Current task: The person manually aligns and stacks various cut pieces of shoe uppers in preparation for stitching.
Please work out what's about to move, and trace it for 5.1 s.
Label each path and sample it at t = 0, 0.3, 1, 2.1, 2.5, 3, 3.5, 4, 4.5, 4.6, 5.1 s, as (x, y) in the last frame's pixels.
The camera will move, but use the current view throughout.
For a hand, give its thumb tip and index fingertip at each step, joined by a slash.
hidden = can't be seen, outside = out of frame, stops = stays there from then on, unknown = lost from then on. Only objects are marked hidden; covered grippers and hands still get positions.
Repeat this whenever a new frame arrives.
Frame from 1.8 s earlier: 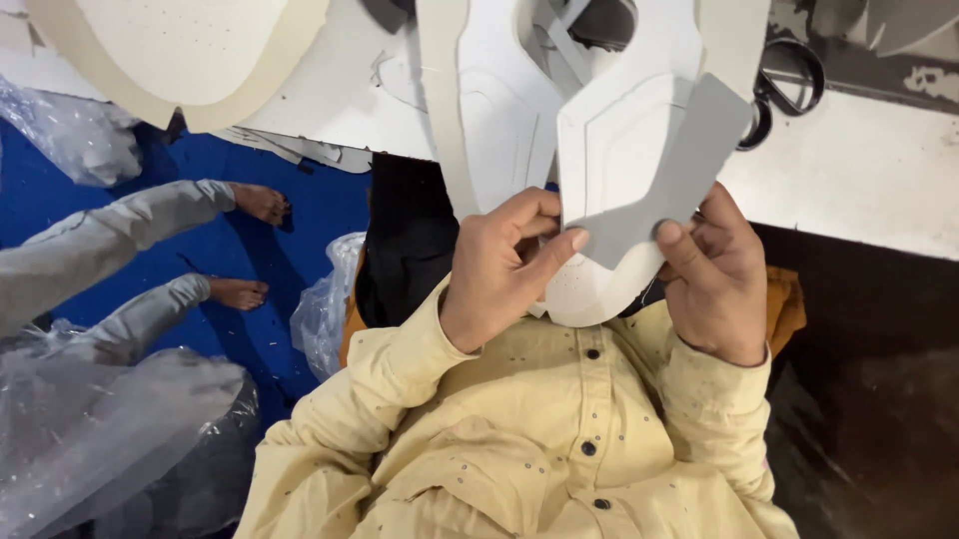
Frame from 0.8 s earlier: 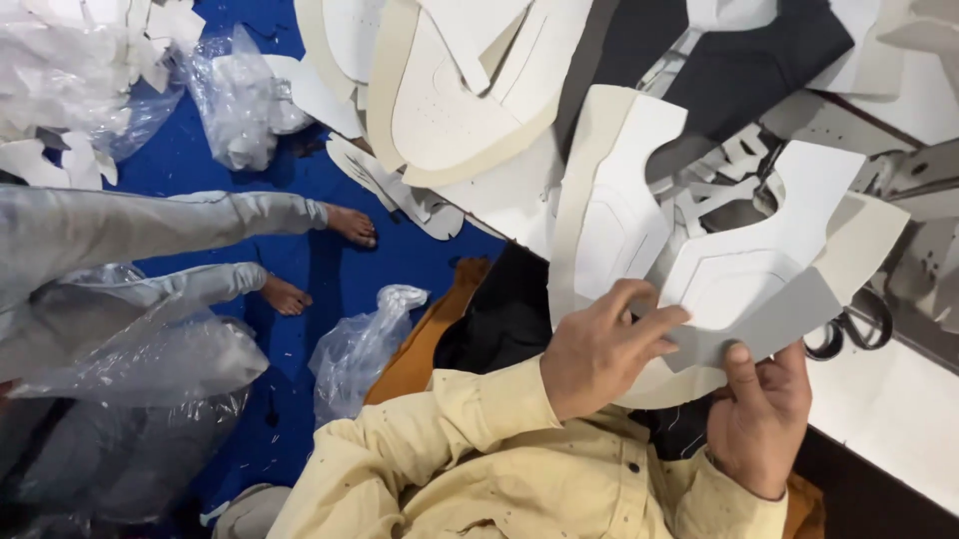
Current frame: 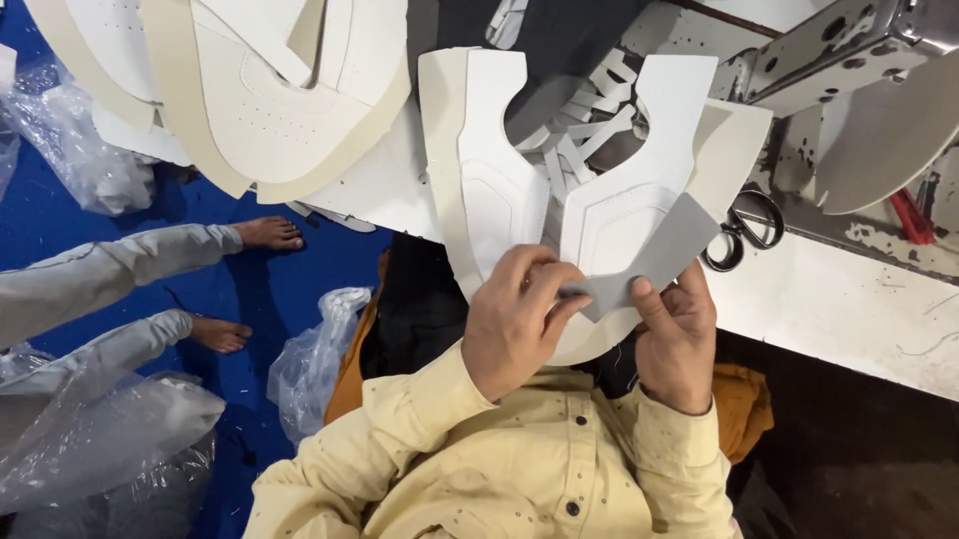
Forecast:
gray angled cut piece: (659, 262) (660, 253) (660, 263) (659, 266) (659, 263) (616, 238) (446, 138) (460, 136) stops
white Y-shaped cut piece: (262, 22) (262, 22) (262, 22) (262, 22) (262, 22) (262, 22) (262, 22) (262, 22) outside outside (647, 232)
left hand: (586, 298)/(572, 276) (584, 298)/(568, 284) (585, 299)/(568, 289) (587, 301)/(575, 287) (587, 300)/(575, 286) (561, 277)/(550, 267) (417, 181)/(403, 174) (310, 101)/(247, 55) outside (271, 3)/outside (593, 213)/(600, 185)
right hand: (639, 281)/(653, 238) (638, 282)/(655, 236) (641, 285)/(655, 241) (641, 289)/(655, 245) (641, 288)/(654, 245) (649, 282)/(659, 240) (641, 288)/(665, 240) (646, 287)/(669, 234) (654, 289)/(681, 238) (655, 287)/(680, 238) (652, 285)/(685, 227)

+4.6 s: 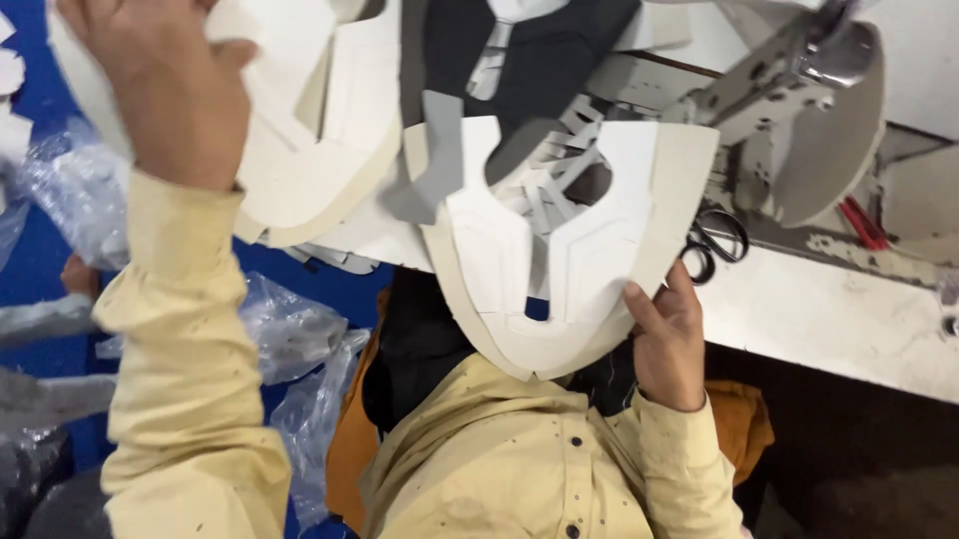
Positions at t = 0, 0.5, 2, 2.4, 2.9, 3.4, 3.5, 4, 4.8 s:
white Y-shaped cut piece: (277, 52) (606, 235) (587, 250) (597, 254) (638, 258) (614, 257) (611, 259) (620, 255) (626, 261)
left hand: (250, 60)/outside (558, 222)/(562, 197) (561, 281)/(550, 271) (544, 261)/(546, 243) (653, 259)/(662, 238) (590, 297)/(573, 279) (601, 310)/(578, 283) (596, 292)/(587, 277) (593, 291)/(591, 263)
right hand: (629, 287)/(648, 241) (626, 286)/(651, 229) (627, 288)/(643, 243) (630, 293)/(651, 233) (646, 303)/(648, 242) (639, 275)/(639, 242) (640, 277)/(638, 243) (650, 278)/(644, 245) (667, 281)/(650, 268)

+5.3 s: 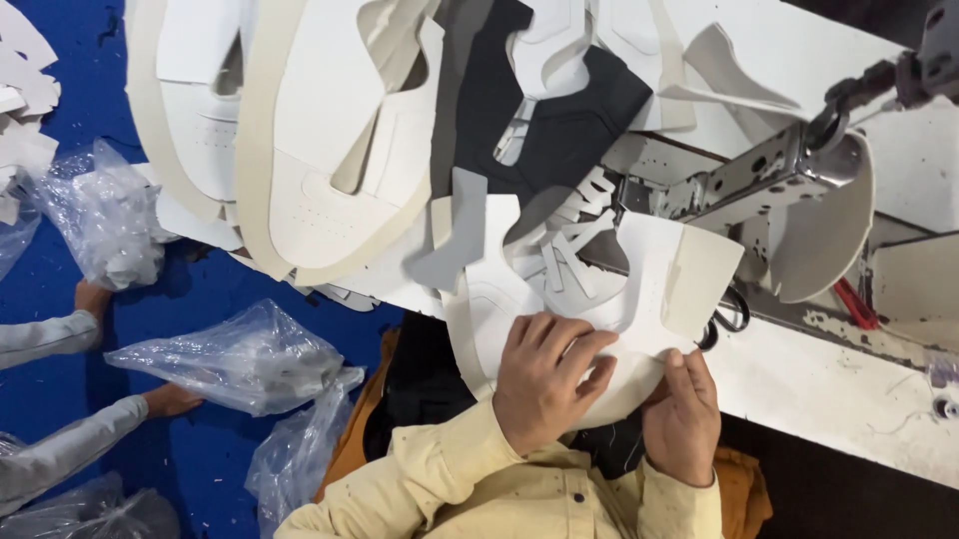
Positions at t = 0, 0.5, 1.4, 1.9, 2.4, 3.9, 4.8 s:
white Y-shaped cut piece: (641, 332) (643, 336) (651, 331) (632, 304) (627, 305) (448, 238) (575, 319)
left hand: (607, 363)/(609, 335) (607, 365)/(608, 337) (645, 331)/(652, 298) (601, 307)/(595, 289) (605, 305)/(592, 290) (424, 248)/(423, 228) (535, 318)/(514, 321)
right hand: (679, 354)/(665, 330) (679, 357)/(664, 338) (669, 354)/(654, 322) (655, 351)/(653, 317) (656, 349)/(653, 313) (520, 337)/(535, 292) (592, 344)/(595, 284)

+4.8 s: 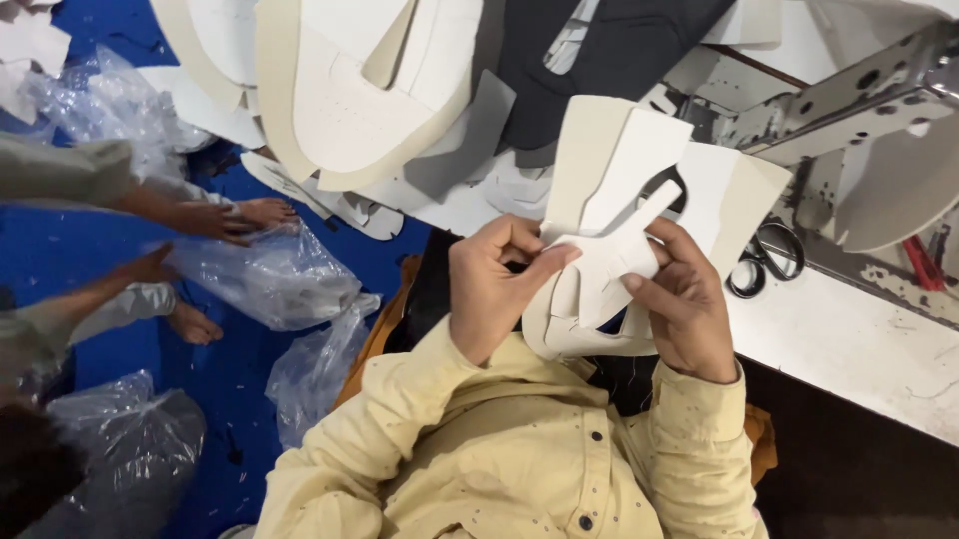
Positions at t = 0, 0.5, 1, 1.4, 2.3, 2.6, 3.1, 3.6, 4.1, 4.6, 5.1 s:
left hand: (570, 249)/(546, 251) (562, 255)/(555, 241) (565, 247)/(543, 225) (568, 254)/(550, 251) (565, 244)/(537, 237) (564, 247)/(546, 210) (559, 251)/(555, 222) (555, 248)/(554, 225) (552, 248)/(548, 224) (552, 263)/(555, 250) (552, 263)/(554, 253)
right hand: (623, 283)/(634, 220) (609, 268)/(629, 226) (619, 263)/(632, 220) (633, 263)/(632, 220) (648, 270)/(645, 224) (646, 272)/(640, 224) (613, 260)/(618, 234) (608, 256)/(613, 239) (602, 256)/(609, 242) (614, 265)/(625, 237) (615, 264)/(624, 234)

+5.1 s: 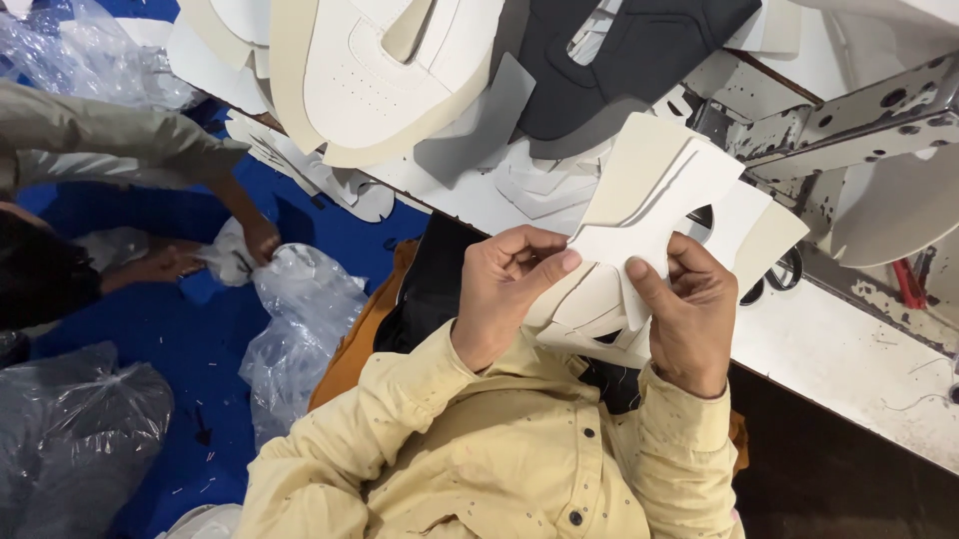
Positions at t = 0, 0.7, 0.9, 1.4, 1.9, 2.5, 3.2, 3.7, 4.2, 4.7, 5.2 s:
white shoe upper with beige border: (659, 237) (659, 238) (656, 234) (652, 239) (649, 241) (635, 241) (643, 243) (645, 242) (648, 250) stops
white Y-shaped cut piece: (632, 247) (629, 245) (620, 239) (611, 233) (606, 230) (588, 230) (613, 244) (610, 246) (612, 254) stops
left hand: (570, 260)/(572, 249) (565, 257)/(567, 249) (558, 248)/(557, 246) (549, 242)/(544, 244) (549, 246)/(542, 248) (539, 245)/(531, 244) (555, 260)/(547, 255) (552, 260)/(551, 256) (549, 267)/(543, 265) (636, 233)/(617, 183) (621, 211)/(609, 204)
right hand: (631, 265)/(641, 235) (628, 267)/(639, 240) (688, 247)/(641, 237) (595, 283)/(620, 224) (607, 276)/(618, 226) (636, 264)/(613, 230) (618, 281)/(621, 241) (618, 281)/(617, 245) (616, 291)/(620, 255) (605, 301)/(614, 275) (605, 299)/(608, 273)

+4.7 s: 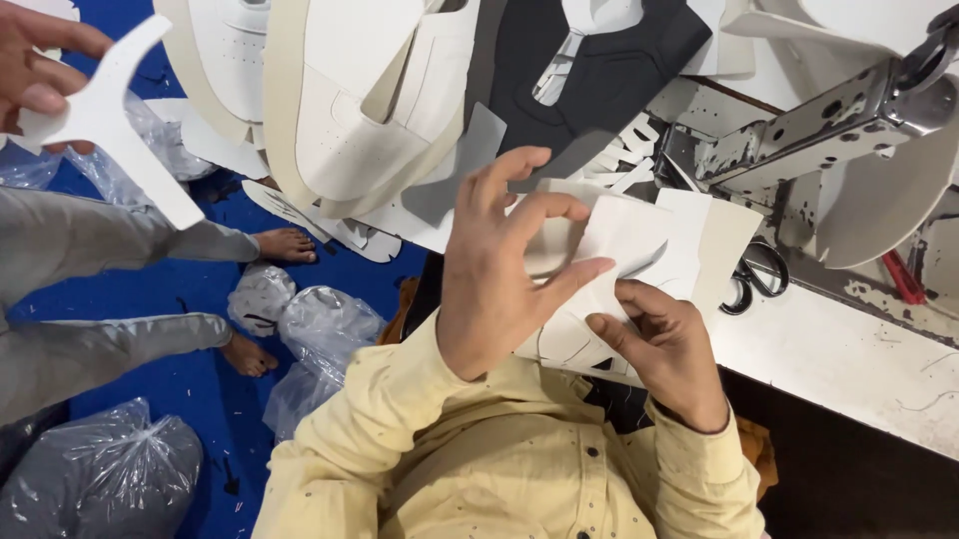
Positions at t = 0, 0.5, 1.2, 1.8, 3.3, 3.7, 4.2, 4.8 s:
white shoe upper with beige border: (629, 277) (627, 279) (625, 281) (620, 291) (617, 295) (617, 292) (617, 301) (620, 307)
white Y-shaped cut piece: (599, 284) (596, 279) (590, 284) (579, 289) (590, 300) stops
black shoe upper with gray border: (577, 87) (577, 87) (577, 87) (577, 87) (611, 54) (601, 53) (654, 15) (647, 38)
left hand: (600, 262)/(575, 219) (584, 243)/(574, 237) (593, 240)/(581, 207) (579, 242)/(591, 200) (633, 119)/(615, 38) (661, 106)/(669, 9) (668, 95)/outside (663, 125)/(644, 1)
right hand: (594, 327)/(601, 301) (593, 325)/(595, 299) (591, 326)/(593, 302) (587, 330)/(581, 300) (601, 335)/(596, 306) stops

